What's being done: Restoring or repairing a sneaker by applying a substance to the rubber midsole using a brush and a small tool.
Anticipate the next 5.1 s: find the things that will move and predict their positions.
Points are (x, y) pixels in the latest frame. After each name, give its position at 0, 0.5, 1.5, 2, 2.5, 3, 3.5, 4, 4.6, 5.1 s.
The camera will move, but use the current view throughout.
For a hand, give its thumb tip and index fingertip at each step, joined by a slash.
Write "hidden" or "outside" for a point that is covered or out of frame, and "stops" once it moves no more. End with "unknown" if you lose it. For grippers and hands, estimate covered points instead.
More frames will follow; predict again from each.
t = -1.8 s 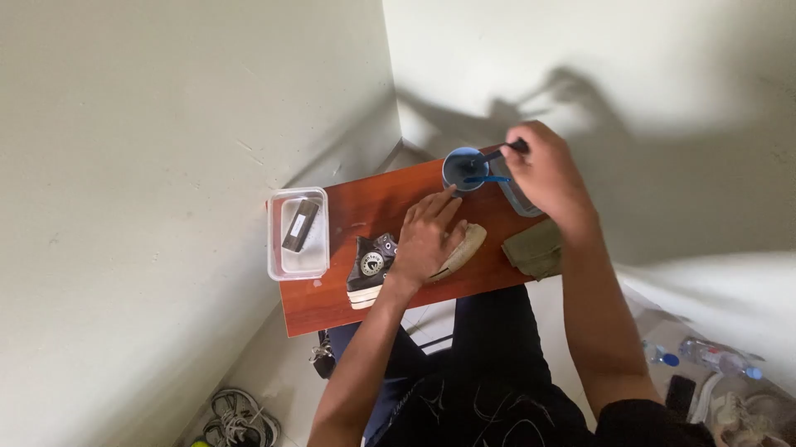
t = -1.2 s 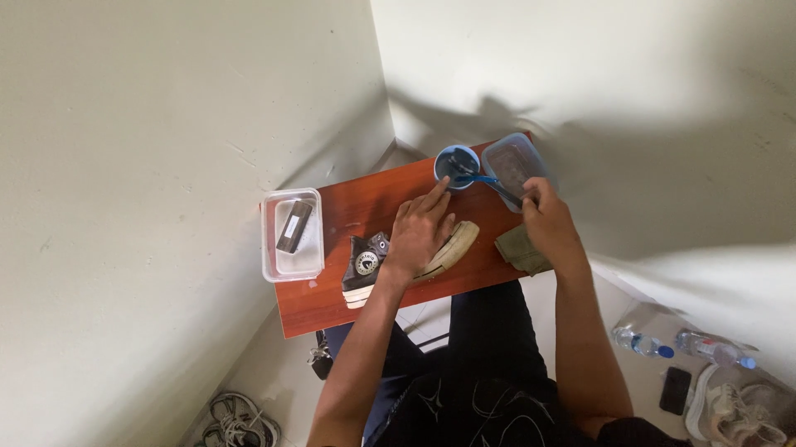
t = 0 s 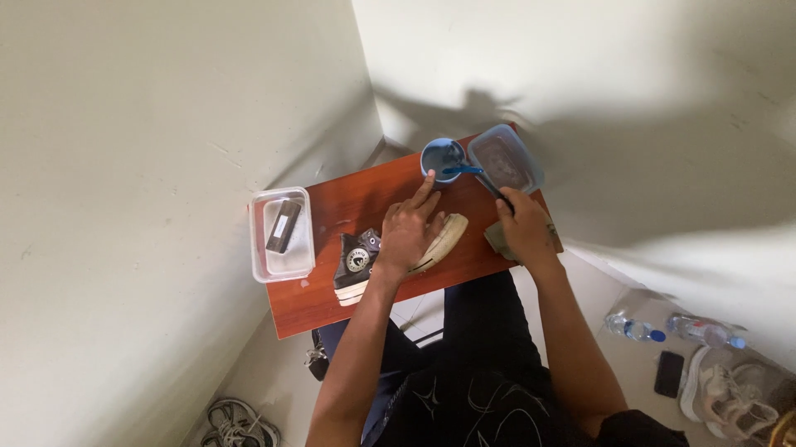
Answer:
black toothbrush: (486, 183) (486, 180) (536, 187) (523, 172) (540, 179) (508, 189) (506, 179) (493, 180) (495, 180) (499, 185)
left hand: (441, 216)/(439, 195) (441, 215)/(439, 194) (512, 226)/(516, 209) (495, 231)/(507, 208) (494, 220)/(506, 209) (492, 226)/(501, 218) (493, 223)/(500, 218) (492, 221)/(495, 224) (494, 222)/(498, 223) (495, 223)/(501, 218)
right hand: (500, 197)/(501, 189) (502, 195)/(502, 188) (546, 206)/(548, 197) (535, 190)/(535, 183) (550, 191)/(550, 186) (520, 200)/(527, 194) (505, 185)/(524, 183) (480, 187)/(490, 161) (490, 189)/(511, 162) (510, 198)/(507, 177)

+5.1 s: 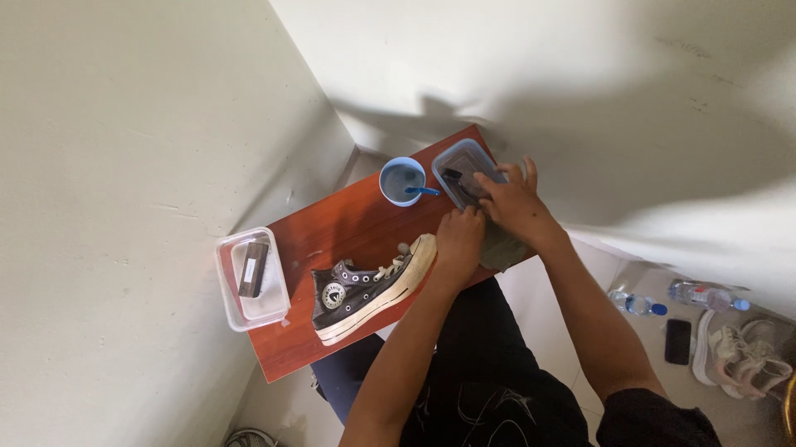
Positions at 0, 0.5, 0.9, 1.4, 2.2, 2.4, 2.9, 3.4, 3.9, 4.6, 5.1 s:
black toothbrush: (470, 190) (495, 181) (491, 180) (474, 187) (502, 184) (520, 214) (476, 300) (410, 287) (396, 285) (379, 303) (402, 299)
dark high-top sneaker with cream sole: (369, 292) (369, 292) (369, 292) (369, 292) (369, 292) (369, 292) (409, 288) (398, 267) (379, 275) (372, 292) (369, 300)
blue rectangular plastic container: (469, 176) (470, 177) (470, 177) (471, 177) (466, 186) (433, 335) stops
left hand: (472, 230)/(477, 224) (471, 233)/(476, 225) (470, 232)/(474, 226) (469, 230)/(473, 226) (478, 229)/(485, 210) (486, 255)/(486, 240) (382, 308)/(367, 272) (371, 293)/(357, 272) (365, 299)/(344, 285) (369, 317)/(341, 308) (372, 322)/(343, 320)
right hand: (483, 202)/(478, 181) (512, 187)/(507, 179) (498, 206)/(501, 182) (488, 198)/(480, 192) (512, 191)/(501, 186) (525, 222)/(508, 212) (488, 301)/(476, 305) (416, 292)/(421, 278) (391, 286)/(407, 283) (357, 319)/(379, 308) (379, 307)/(411, 300)

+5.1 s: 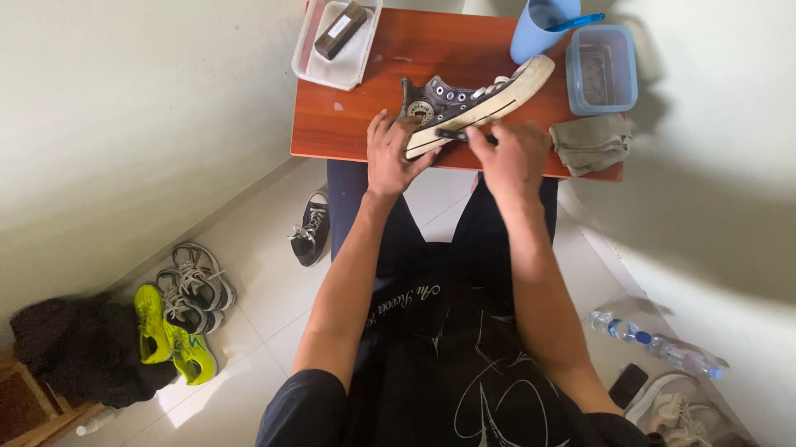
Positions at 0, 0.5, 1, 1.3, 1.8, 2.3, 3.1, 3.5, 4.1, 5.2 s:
black toothbrush: (488, 138) (480, 143) (459, 147) (476, 147) (458, 150) (461, 148) (461, 148) (460, 147) (485, 143) (486, 128)
right hand: (463, 131)/(492, 147) (446, 135)/(473, 151) (429, 145)/(455, 155) (442, 142)/(466, 154) (423, 147)/(449, 156) (433, 142)/(455, 152) (427, 146)/(450, 154) (426, 146)/(450, 152) (449, 134)/(473, 149) (447, 114)/(468, 127)

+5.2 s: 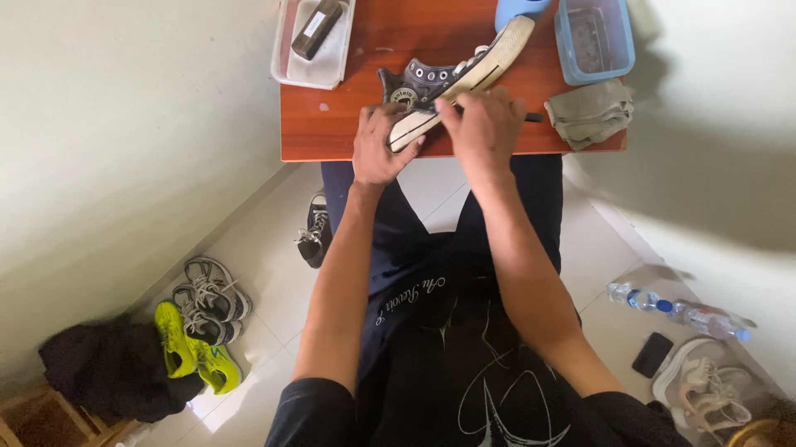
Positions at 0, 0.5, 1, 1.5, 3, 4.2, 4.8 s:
black toothbrush: (478, 112) (472, 120) (454, 129) (471, 124) (457, 129) (458, 130) (479, 125)
right hand: (436, 102)/(459, 113) (435, 114)/(457, 126) (414, 127)/(439, 133) (431, 123)/(451, 123) (415, 131)/(438, 132) (416, 130)/(439, 131) (446, 122)/(465, 126)

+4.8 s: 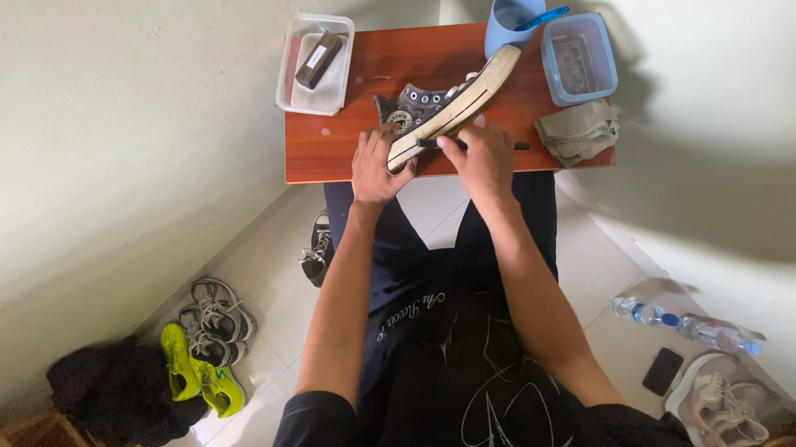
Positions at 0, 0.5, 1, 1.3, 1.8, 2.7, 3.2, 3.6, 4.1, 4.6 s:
black toothbrush: (473, 144) (464, 149) (453, 151) (464, 148) (458, 148) (465, 145) (465, 141) (463, 132) (450, 147) (462, 146)
right hand: (441, 143)/(459, 146) (430, 142)/(445, 152) (413, 153)/(435, 154) (424, 147)/(446, 148) (416, 145)/(439, 148) (425, 146)/(447, 146) (423, 137)/(446, 143) (422, 127)/(441, 133) (410, 142)/(432, 151) (422, 142)/(446, 152)

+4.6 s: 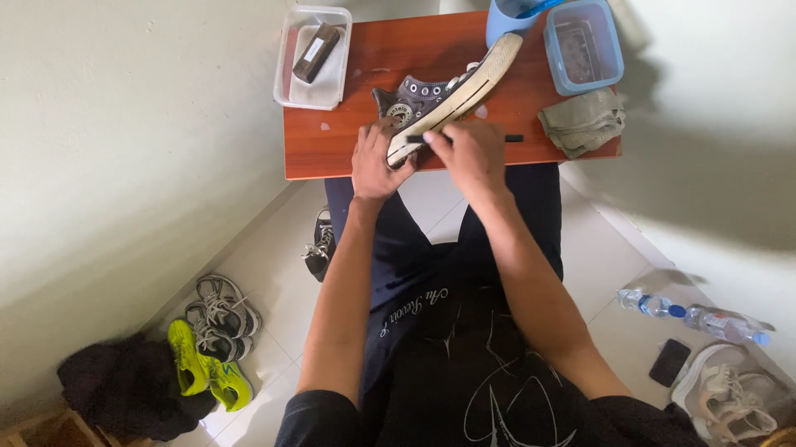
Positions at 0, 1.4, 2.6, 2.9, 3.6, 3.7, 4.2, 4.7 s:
black toothbrush: (464, 139) (465, 141) (477, 137) (457, 144) (474, 137) (458, 143) (449, 146) (451, 143)
right hand: (423, 136)/(448, 145) (426, 139)/(447, 144) (439, 134)/(461, 143) (418, 146)/(441, 153) (436, 134)/(459, 143) (419, 144)/(441, 149) (409, 149)/(431, 152) (409, 146)/(433, 147)

